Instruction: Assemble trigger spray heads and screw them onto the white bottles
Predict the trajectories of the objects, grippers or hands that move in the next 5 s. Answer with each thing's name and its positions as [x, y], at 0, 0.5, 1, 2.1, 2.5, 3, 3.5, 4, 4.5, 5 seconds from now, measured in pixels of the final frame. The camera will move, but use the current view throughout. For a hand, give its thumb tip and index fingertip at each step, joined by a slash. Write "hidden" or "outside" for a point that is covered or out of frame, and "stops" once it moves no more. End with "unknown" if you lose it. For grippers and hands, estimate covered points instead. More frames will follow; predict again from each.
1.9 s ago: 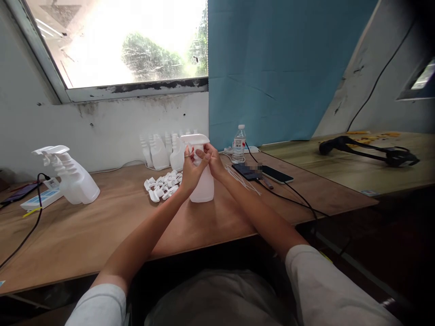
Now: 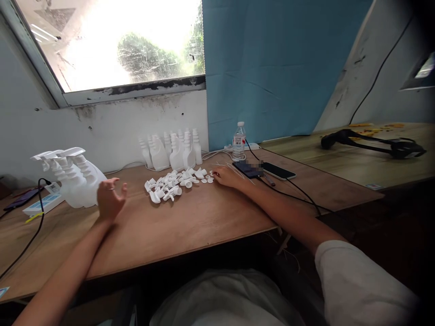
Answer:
white trigger spray head: [155, 197] [155, 197] [156, 195] [156, 194] [189, 196] [192, 200] stops
left hand: [125, 186]/[119, 179] [151, 190]/[150, 185] [161, 198]/[160, 190] [160, 198]/[161, 190] [190, 199]/[189, 191] [193, 202]/[189, 192] [192, 203]/[192, 200] [191, 202]/[188, 200] [192, 204]/[193, 199] [192, 204]/[193, 199]
right hand: [214, 174]/[213, 176] [214, 177]/[210, 179] [213, 181]/[210, 181] [211, 175]/[210, 176] [193, 186]/[191, 188] [197, 196]/[192, 198] [199, 197]/[194, 201] [197, 200]/[187, 198] [226, 174]/[227, 174] [227, 175]/[229, 174]

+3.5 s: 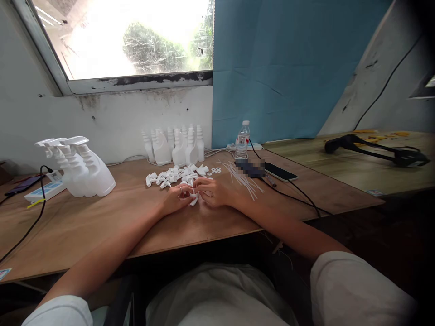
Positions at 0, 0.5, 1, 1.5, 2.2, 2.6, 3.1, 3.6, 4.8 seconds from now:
white trigger spray head: [194, 197] [192, 196] [193, 195] [192, 195] [193, 195] [193, 195] [193, 195] [193, 195] [215, 156]
thin white dip tube: hidden hidden hidden [241, 180] [213, 155] [206, 155] [197, 157] [186, 161] [184, 137]
left hand: [194, 199]/[194, 195] [192, 197]/[190, 195] [194, 199]/[195, 194] [193, 199]/[195, 194] [195, 198]/[198, 190] [195, 199]/[198, 191] [196, 199]/[198, 191] [196, 199]/[199, 192] [180, 152]/[173, 145]
right hand: [201, 193]/[196, 196] [198, 196]/[189, 193] [228, 172]/[229, 172] [229, 173]/[231, 172] [202, 173]/[203, 172] [198, 180]/[198, 179] [195, 186]/[196, 188] [193, 187]/[199, 190] [218, 157]/[219, 158]

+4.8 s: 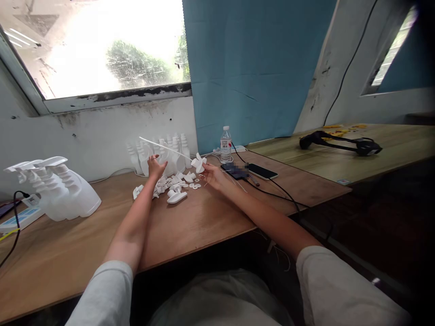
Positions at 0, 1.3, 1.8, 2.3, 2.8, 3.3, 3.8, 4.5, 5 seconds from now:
white trigger spray head: [198, 164] [216, 155] [209, 158] [219, 153] [210, 159] [185, 145] [169, 151] stops
thin white dip tube: [167, 149] [185, 160] [187, 169] [187, 158] [184, 167] hidden hidden hidden hidden
white plastic bottle: [156, 158] [141, 172] [151, 175] [141, 174] [146, 177] [169, 183] [174, 192] [174, 194] [175, 196]
left hand: [166, 162]/[159, 156] [132, 182]/[131, 170] [141, 184]/[142, 171] [131, 183]/[131, 171] [137, 185]/[138, 172] [165, 191]/[163, 178] [161, 177]/[159, 164] [169, 148]/[169, 147] [169, 149]/[168, 150]
right hand: [202, 164]/[202, 165] [219, 154]/[219, 147] [212, 157]/[211, 150] [222, 152]/[223, 147] [213, 157]/[213, 151] [186, 144]/[182, 136] [171, 161]/[173, 145] [166, 161]/[165, 154] [166, 164]/[165, 162]

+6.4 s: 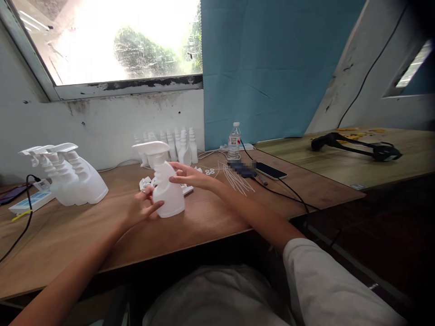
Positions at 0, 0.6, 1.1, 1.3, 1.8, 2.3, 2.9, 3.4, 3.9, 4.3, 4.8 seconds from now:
white trigger spray head: [152, 149] [73, 149] stops
white plastic bottle: [168, 191] [96, 184] stops
left hand: [162, 202]/[158, 197] [103, 191]/[81, 192] [102, 191]/[87, 200] [103, 194]/[90, 207] [158, 198]/[150, 205] [186, 192]/[181, 187] [193, 201]/[190, 186] stops
right hand: [172, 181]/[164, 170] [213, 164]/[208, 164] [204, 184]/[202, 182] [205, 183]/[202, 182] [204, 182]/[202, 182] [200, 178]/[196, 175] [186, 191]/[182, 187] [186, 193]/[179, 187] [186, 194]/[180, 187] [186, 194]/[180, 186] [186, 193]/[187, 195]

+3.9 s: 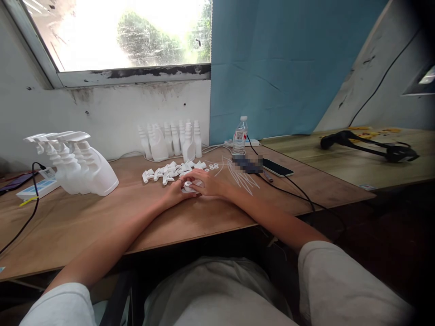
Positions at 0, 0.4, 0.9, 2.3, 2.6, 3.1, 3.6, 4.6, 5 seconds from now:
thin white dip tube: hidden hidden hidden [235, 172] [226, 138] [212, 148] [199, 145] [190, 145] [208, 152]
left hand: [197, 195]/[193, 181] [197, 194]/[193, 181] [197, 195]/[194, 180] [198, 194]/[196, 188] stops
right hand: [190, 187]/[184, 180] [190, 187]/[184, 179] [189, 186]/[190, 189] [228, 160]/[225, 160] [211, 148]/[212, 150] [196, 164]/[198, 163] [193, 169]/[193, 172] [187, 177]/[189, 179] [187, 182]/[194, 184]

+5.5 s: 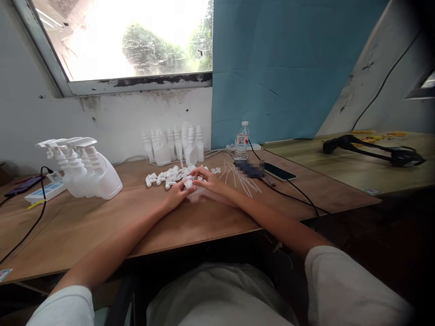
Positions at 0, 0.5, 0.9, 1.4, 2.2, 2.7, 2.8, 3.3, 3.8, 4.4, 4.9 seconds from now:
white trigger spray head: [190, 183] [221, 150] [245, 143] [245, 143] [239, 143] [218, 149] [216, 145] [184, 138] [183, 138] [182, 140] [180, 142]
thin white dip tube: [187, 151] [189, 131] [211, 128] [210, 143] [209, 144] [209, 157] hidden hidden hidden hidden hidden
white plastic bottle: [190, 149] [190, 148] [185, 140] [163, 160] [167, 161] [184, 169] [186, 170] [191, 179] [192, 178] [190, 179] [189, 181]
left hand: [196, 188]/[196, 183] [196, 151]/[186, 144] [183, 150]/[178, 145] [155, 170]/[151, 160] [161, 171]/[158, 161] [174, 177]/[173, 166] [177, 178]/[175, 167] [185, 186]/[184, 176] [187, 143]/[184, 134] [184, 139]/[185, 137] [183, 141]/[184, 139]
right hand: [192, 183]/[192, 178] [220, 150]/[224, 149] [244, 142]/[247, 140] [242, 144]/[247, 142] [233, 146]/[237, 140] [216, 156]/[218, 149] [213, 152]/[213, 147] [189, 144]/[183, 147] [187, 145]/[182, 148] [178, 152]/[183, 146] [179, 154]/[179, 149]

